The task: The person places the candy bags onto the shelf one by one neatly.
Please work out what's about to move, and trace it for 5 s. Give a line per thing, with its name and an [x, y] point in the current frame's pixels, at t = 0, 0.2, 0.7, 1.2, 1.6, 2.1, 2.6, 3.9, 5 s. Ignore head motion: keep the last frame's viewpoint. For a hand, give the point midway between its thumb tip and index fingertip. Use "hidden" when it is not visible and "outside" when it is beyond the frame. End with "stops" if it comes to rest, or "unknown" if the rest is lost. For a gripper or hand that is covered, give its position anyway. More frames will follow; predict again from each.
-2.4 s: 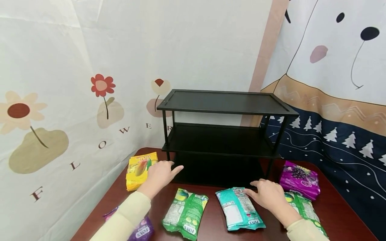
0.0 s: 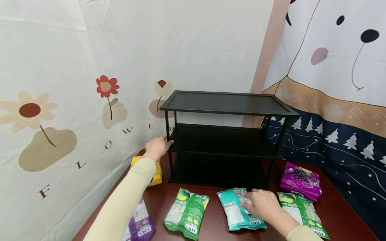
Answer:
teal Fox's mint candy bag: [241, 210] [241, 210] [241, 210] [238, 209] [236, 207] [233, 204] [234, 196] [243, 210] [241, 213]
right hand: [238, 203] [238, 206] [234, 217] [236, 221] [235, 218] [232, 209] [232, 193] [231, 189] [248, 209]

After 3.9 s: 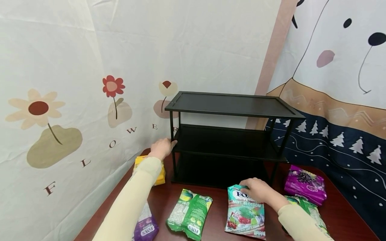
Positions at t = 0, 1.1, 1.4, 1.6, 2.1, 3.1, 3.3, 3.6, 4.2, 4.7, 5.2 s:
teal Fox's mint candy bag: [246, 212] [245, 215] [245, 215] [245, 215] [243, 213] [239, 204] [238, 195] [236, 185] [239, 167] [244, 153] [253, 137]
right hand: [235, 190] [252, 211] [250, 213] [250, 213] [246, 210] [238, 196] [237, 191] [239, 182] [246, 165] [251, 150] [261, 135]

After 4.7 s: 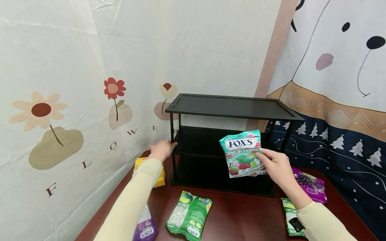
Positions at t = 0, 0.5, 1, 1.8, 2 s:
teal Fox's mint candy bag: [244, 155] [252, 139] [258, 128] [269, 106] [269, 103]
right hand: [251, 152] [261, 137] [268, 124] [279, 100] [278, 96]

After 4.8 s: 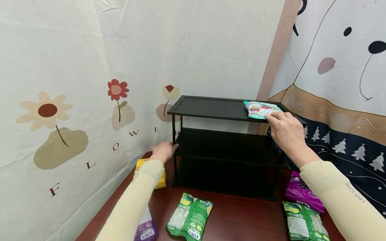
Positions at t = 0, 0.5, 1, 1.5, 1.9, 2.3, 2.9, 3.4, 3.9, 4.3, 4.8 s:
right hand: [262, 118] [261, 120] [259, 120] [258, 120] [259, 120] [259, 120] [259, 121] [257, 122] [249, 127] [246, 133] [235, 152]

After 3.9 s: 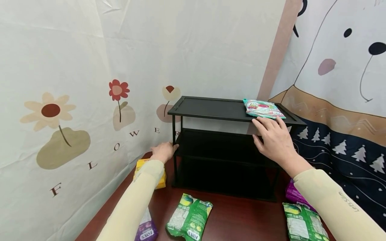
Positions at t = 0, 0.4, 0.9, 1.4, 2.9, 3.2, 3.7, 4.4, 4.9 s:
green Fox's candy bag: [190, 217] [190, 217] [190, 217] [190, 217] [190, 217] [187, 217] [188, 216] [196, 208] [198, 205]
right hand: [249, 127] [246, 134] [235, 152] [222, 169] [193, 220] [190, 223] [190, 220] [198, 210] [200, 202]

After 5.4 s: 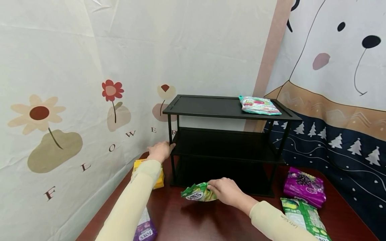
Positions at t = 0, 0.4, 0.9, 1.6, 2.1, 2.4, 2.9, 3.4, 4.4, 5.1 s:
green Fox's candy bag: [201, 193] [203, 191] [208, 192] [213, 205] [216, 213] [216, 213] [216, 213] [215, 212] [212, 209] [209, 191]
right hand: [202, 189] [204, 187] [209, 185] [213, 195] [221, 200] [221, 203] [219, 210] [219, 211] [213, 205] [211, 193]

